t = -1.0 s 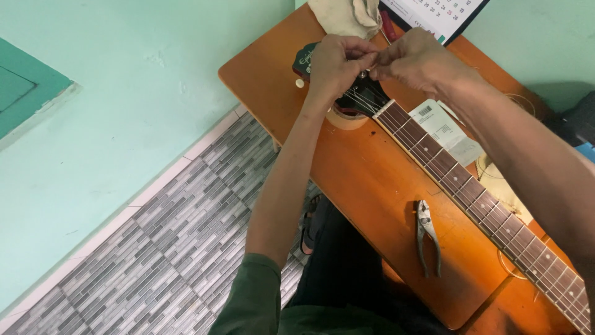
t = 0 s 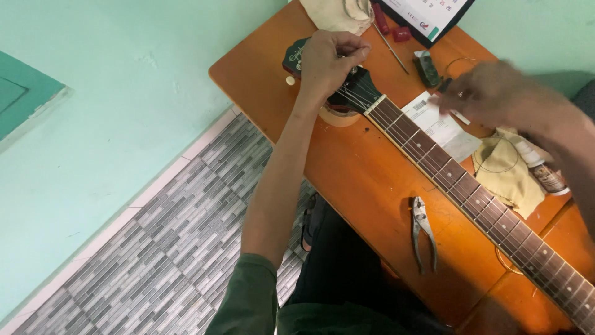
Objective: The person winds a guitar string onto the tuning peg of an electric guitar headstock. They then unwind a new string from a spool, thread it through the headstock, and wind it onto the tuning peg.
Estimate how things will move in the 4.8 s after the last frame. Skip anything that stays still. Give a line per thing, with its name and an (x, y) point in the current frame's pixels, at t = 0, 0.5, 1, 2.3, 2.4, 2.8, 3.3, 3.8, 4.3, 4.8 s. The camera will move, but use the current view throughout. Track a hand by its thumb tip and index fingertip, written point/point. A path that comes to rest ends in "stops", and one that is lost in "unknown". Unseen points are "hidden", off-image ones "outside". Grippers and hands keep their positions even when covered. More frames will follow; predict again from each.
thin metal guitar string: (366, 84) (364, 81) (364, 82) (375, 74) (376, 74) (377, 73) (383, 69) (382, 72) (390, 71) (383, 74)
cream tuning peg knob: hidden hidden (360, 65) (366, 61) (368, 59) (374, 57) stops
left hand: (369, 48)/(370, 50) (370, 48)/(369, 43) (372, 45)/(366, 41) (385, 38)/(379, 32) (386, 38)/(380, 33) (388, 38)/(383, 34) (388, 43)/(392, 36) (381, 50)/(391, 60) (382, 93)/(382, 73) (362, 65)/(379, 72)
right hand: (428, 102)/(443, 123) (359, 71)/(347, 54) (357, 72)/(348, 58) (365, 47)/(374, 68) (369, 45)/(375, 68) (372, 57)/(370, 58) (375, 58)/(367, 47) (385, 46)/(372, 37) (373, 39)/(367, 64) (375, 47)/(364, 58)

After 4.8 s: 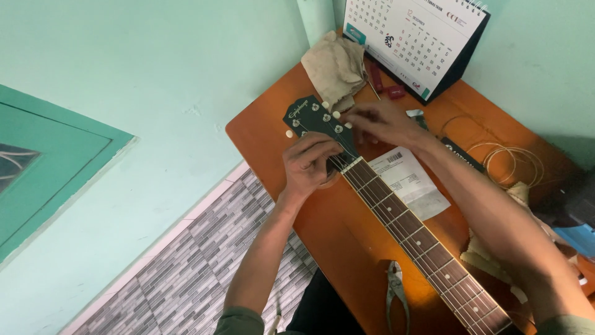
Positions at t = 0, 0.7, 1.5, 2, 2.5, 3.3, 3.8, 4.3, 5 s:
right hand: (347, 120)/(342, 126) (351, 123)/(344, 129) (360, 127)/(355, 135) (350, 125)/(343, 127) (348, 121)/(342, 120) (347, 131)/(339, 125) (351, 129)/(344, 128) (349, 128)/(344, 123) (373, 131)/(345, 122)

